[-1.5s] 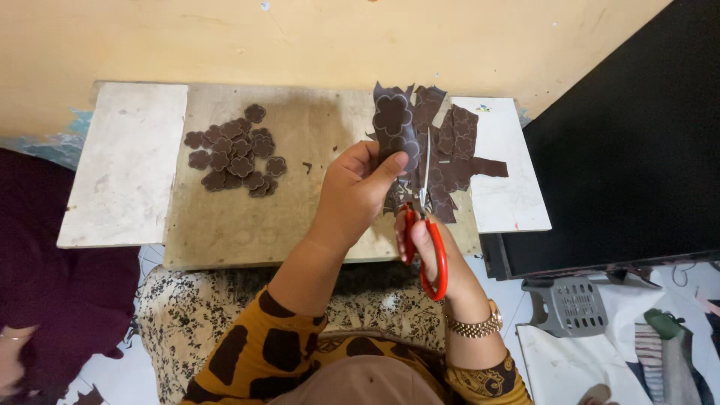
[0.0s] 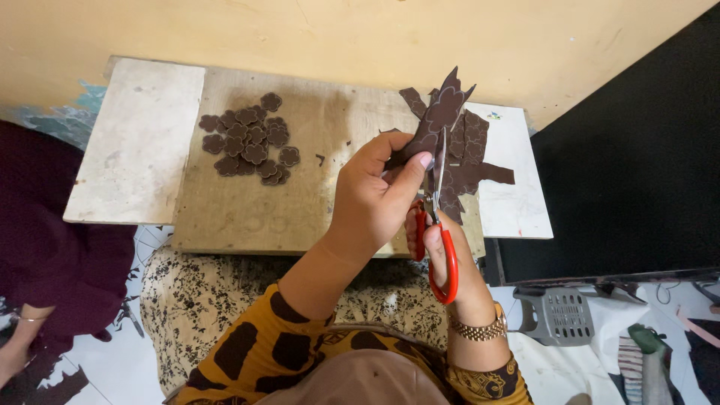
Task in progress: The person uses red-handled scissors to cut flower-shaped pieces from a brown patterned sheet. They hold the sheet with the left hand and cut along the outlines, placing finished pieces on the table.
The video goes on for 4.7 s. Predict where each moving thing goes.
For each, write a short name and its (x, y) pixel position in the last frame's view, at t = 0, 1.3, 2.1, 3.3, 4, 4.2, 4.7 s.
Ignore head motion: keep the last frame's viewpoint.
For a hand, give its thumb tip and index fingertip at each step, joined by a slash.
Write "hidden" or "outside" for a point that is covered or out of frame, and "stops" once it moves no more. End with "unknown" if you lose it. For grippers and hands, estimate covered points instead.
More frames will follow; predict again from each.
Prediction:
brown flower-patterned sheet: (435, 124) (417, 135) (413, 138) (425, 129) (433, 136) stops
left hand: (426, 160)/(423, 151) (429, 166)/(436, 159) (431, 164)/(436, 156) (415, 162)/(416, 146) (425, 170)/(426, 156) stops
right hand: (435, 229)/(409, 234) (450, 232)/(416, 236) (449, 228)/(413, 237) (439, 229)/(409, 237) (441, 233)/(410, 236) (439, 237)/(409, 233) (436, 231)/(412, 235)

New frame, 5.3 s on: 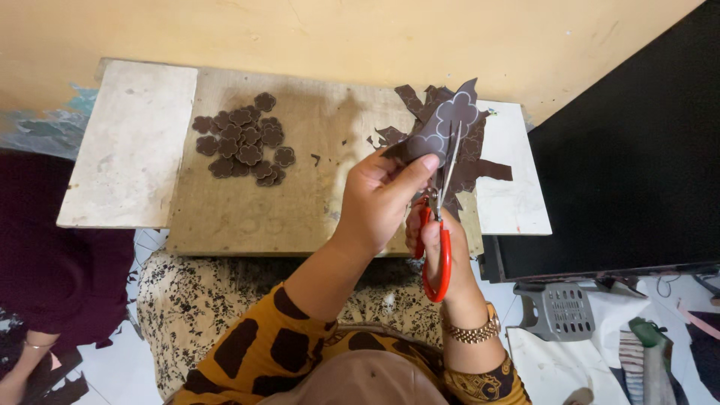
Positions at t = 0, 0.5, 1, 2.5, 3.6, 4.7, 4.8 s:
brown flower-patterned sheet: (442, 127) (437, 130) (436, 131) (423, 153) (423, 156) (441, 150) (442, 151)
left hand: (428, 165)/(434, 159) (425, 163)/(425, 161) (424, 162)/(423, 161) (408, 171)/(411, 165) (408, 170)/(409, 168) (421, 169)/(415, 166) (418, 169)/(414, 166)
right hand: (435, 223)/(411, 228) (434, 228)/(403, 227) (433, 227)/(404, 229) (427, 241)/(409, 244) (426, 237)/(402, 234) (441, 239)/(413, 244) (441, 240)/(410, 241)

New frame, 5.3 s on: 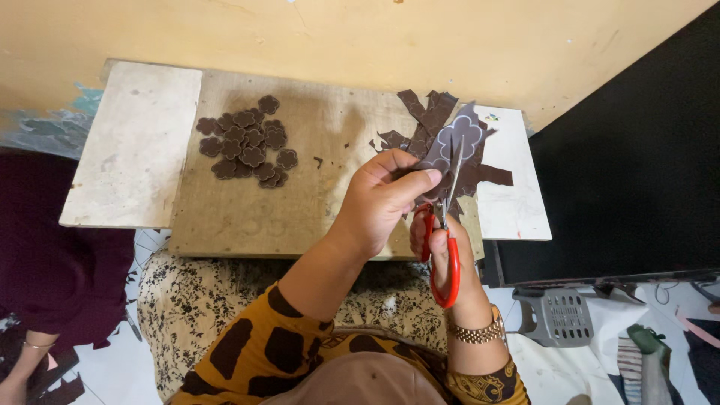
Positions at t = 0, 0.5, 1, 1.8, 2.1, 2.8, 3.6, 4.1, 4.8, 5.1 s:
red-handled scissors: (442, 222) (443, 220) (438, 220) (431, 223) stops
brown flower-patterned sheet: (449, 147) (448, 145) (442, 149) (426, 157) (413, 157) (401, 156) (395, 159) (412, 151) (416, 153) (410, 151)
left hand: (432, 176)/(424, 176) (435, 179)/(426, 179) (420, 170)/(413, 168) (412, 164)/(407, 163) (410, 160)/(406, 154) (411, 172)/(404, 150) (406, 174)/(397, 149) (416, 163)/(416, 156) (417, 172)/(414, 173) (411, 163)/(410, 168)
right hand: (443, 231)/(416, 234) (442, 230)/(418, 236) (435, 233)/(419, 242) (420, 234)/(414, 248) (418, 231)/(414, 245) (425, 232)/(415, 249) (419, 231)/(412, 247) (426, 226)/(410, 240) (431, 230)/(416, 245) (424, 231)/(413, 247)

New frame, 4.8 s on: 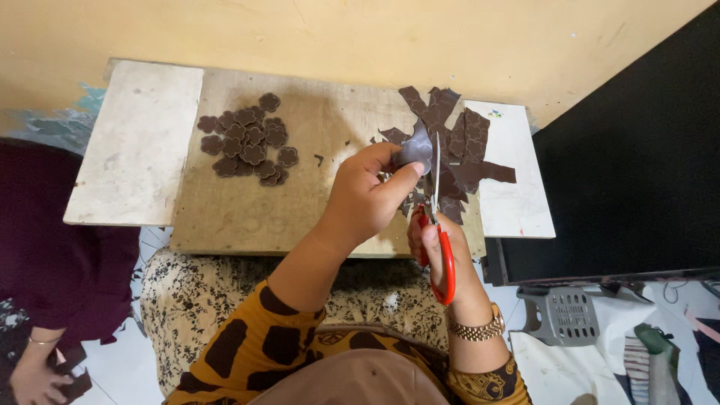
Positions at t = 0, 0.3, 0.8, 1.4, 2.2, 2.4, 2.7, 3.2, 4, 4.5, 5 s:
red-handled scissors: (434, 220) (429, 220) (429, 222) (425, 223) (430, 224) (430, 225) (431, 223) (434, 221) (431, 221) (426, 215) (412, 219)
brown flower-patterned sheet: (415, 151) (410, 148) (408, 156) (408, 161) (412, 168) (412, 170) (413, 168) (419, 169) (406, 161) (394, 159) (396, 154)
left hand: (416, 170)/(413, 171) (410, 160)/(410, 166) (409, 169)/(404, 169) (413, 168)/(413, 167) (415, 176)/(417, 178) (417, 180)/(415, 183) (418, 179)/(419, 177) (421, 179)/(422, 177) (411, 171)/(408, 172) (397, 168)/(396, 164) (395, 162)/(396, 164)
right hand: (431, 227)/(416, 242) (424, 229)/(414, 245) (429, 235)/(412, 245) (424, 236)/(409, 244) (432, 234)/(413, 247) (433, 243)/(408, 249) (432, 236)/(406, 237) (431, 229)/(413, 237) (420, 227)/(416, 243) (418, 217)/(413, 242) (402, 231)/(389, 235)

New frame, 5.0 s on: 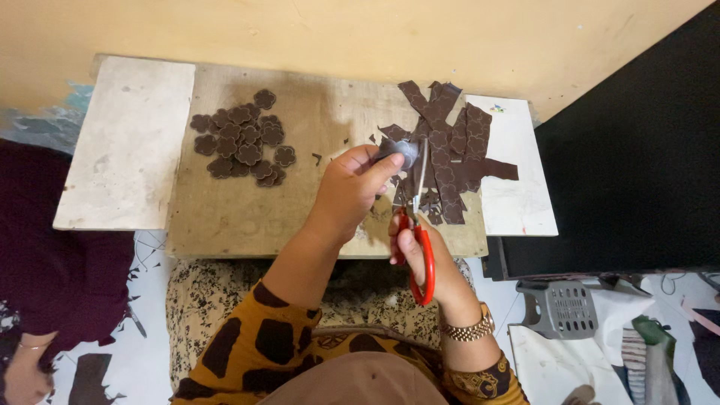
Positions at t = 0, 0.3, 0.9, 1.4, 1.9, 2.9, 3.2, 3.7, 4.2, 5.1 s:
red-handled scissors: (414, 220) (418, 220) (421, 218) (429, 218) (427, 217) (427, 223) stops
brown flower-patterned sheet: (397, 153) (405, 157) (412, 156) (414, 161) (412, 155) (404, 160) (401, 158) (405, 166) stops
left hand: (397, 161)/(398, 163) (406, 164)/(406, 167) (413, 163)/(413, 169) (421, 172)/(420, 181) (418, 168)/(416, 179) (407, 170)/(406, 169) (403, 169)/(405, 167) (407, 175)/(410, 173) stops
right hand: (405, 234)/(390, 235) (419, 232)/(391, 237) (423, 228)/(396, 233) (429, 232)/(399, 221) (427, 227)/(401, 232) (424, 233)/(415, 251) (421, 235)/(409, 250) (425, 239)/(397, 248) (426, 239)/(400, 246) (425, 239)/(409, 253)

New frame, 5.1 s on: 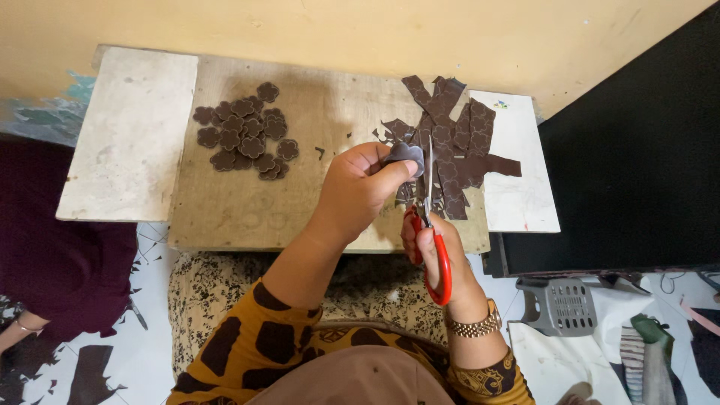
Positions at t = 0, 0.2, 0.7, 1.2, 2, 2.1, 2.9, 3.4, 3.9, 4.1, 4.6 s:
left hand: (409, 166)/(413, 163) (409, 166)/(413, 160) (411, 166)/(416, 160) (403, 158)/(406, 161) (405, 165)/(408, 161) (403, 165)/(407, 160) (399, 166)/(396, 170) (401, 166)/(399, 169) (408, 176)/(410, 181) stops
right hand: (427, 233)/(411, 247) (429, 233)/(409, 246) (427, 232)/(410, 245) (416, 231)/(405, 226) (420, 232)/(414, 244) (421, 233)/(413, 246) (413, 237)/(412, 249) (417, 232)/(414, 246) (432, 242)/(403, 246) (432, 248)/(403, 245) (431, 242)/(410, 243)

